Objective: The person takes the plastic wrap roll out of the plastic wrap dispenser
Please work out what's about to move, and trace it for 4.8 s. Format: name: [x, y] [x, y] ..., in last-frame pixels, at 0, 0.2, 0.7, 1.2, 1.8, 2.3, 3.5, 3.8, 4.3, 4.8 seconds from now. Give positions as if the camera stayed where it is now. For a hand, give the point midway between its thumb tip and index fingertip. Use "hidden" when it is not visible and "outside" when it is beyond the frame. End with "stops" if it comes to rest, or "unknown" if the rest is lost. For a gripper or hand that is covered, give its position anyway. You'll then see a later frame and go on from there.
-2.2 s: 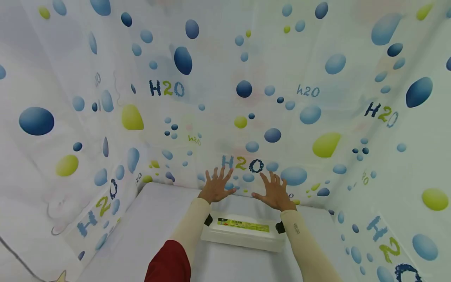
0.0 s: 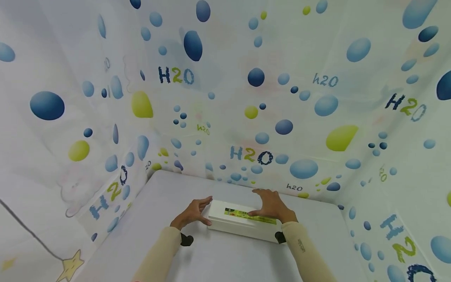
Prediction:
white dispenser lid with green label: [249, 217] [249, 217] [250, 218] [250, 217] [250, 217] [252, 215] [257, 212] [259, 211] [263, 209] [269, 208]
right hand: [246, 202] [245, 208] [243, 218] [244, 219] [244, 218] [247, 217] [251, 213] [253, 212] [257, 211] [261, 210]

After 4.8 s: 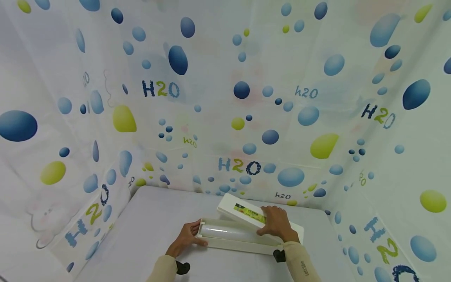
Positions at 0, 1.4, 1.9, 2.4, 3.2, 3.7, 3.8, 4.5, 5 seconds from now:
white dispenser lid with green label: [259, 219] [275, 216] [279, 217] [285, 218] [292, 219] [294, 219] [295, 220] [299, 221] [302, 221]
right hand: [252, 221] [268, 222] [271, 222] [276, 223] [282, 222] [284, 224] [285, 224] [289, 224] [292, 225]

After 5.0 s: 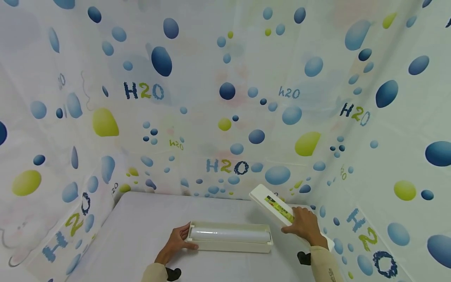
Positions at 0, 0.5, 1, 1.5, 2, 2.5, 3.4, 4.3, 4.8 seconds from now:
white dispenser lid with green label: [290, 217] [294, 219] [295, 220] [297, 220] [299, 221] [300, 223] [303, 227] [306, 230] [307, 232]
right hand: [280, 222] [284, 223] [285, 224] [286, 224] [288, 225] [289, 227] [293, 232] [295, 235] [296, 238]

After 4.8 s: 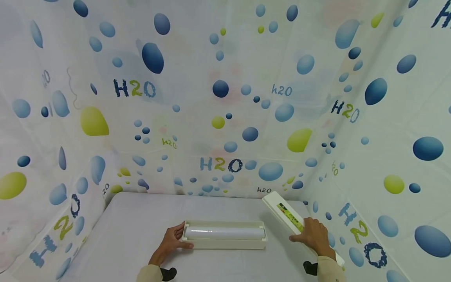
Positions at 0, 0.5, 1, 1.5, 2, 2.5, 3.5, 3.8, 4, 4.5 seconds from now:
white dispenser lid with green label: [301, 227] [301, 227] [301, 229] [302, 231] [303, 232] [304, 234] [303, 236] stops
right hand: [290, 233] [291, 233] [291, 235] [291, 237] [293, 238] [293, 241] [291, 243] stops

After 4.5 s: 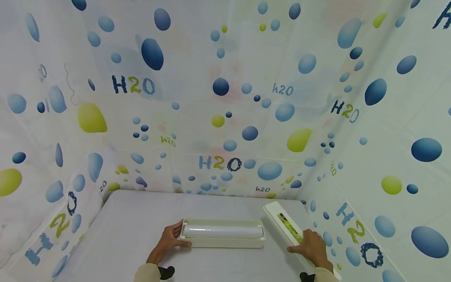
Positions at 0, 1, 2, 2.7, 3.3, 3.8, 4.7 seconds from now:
white dispenser lid with green label: [299, 238] [299, 241] [298, 242] [297, 244] [296, 246] stops
right hand: [288, 244] [289, 247] [287, 250] [287, 252] [286, 253] stops

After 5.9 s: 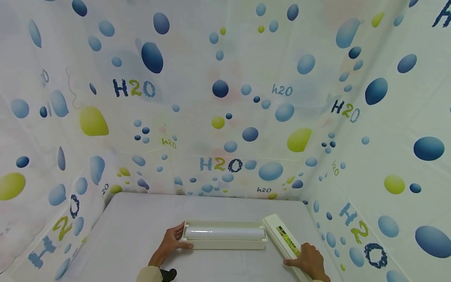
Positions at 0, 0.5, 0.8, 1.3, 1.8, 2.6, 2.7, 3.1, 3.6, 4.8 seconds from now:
right hand: [287, 258] [286, 259] [285, 259] [285, 260] [285, 261] [284, 263] [283, 264] [283, 264] [283, 264] [284, 225]

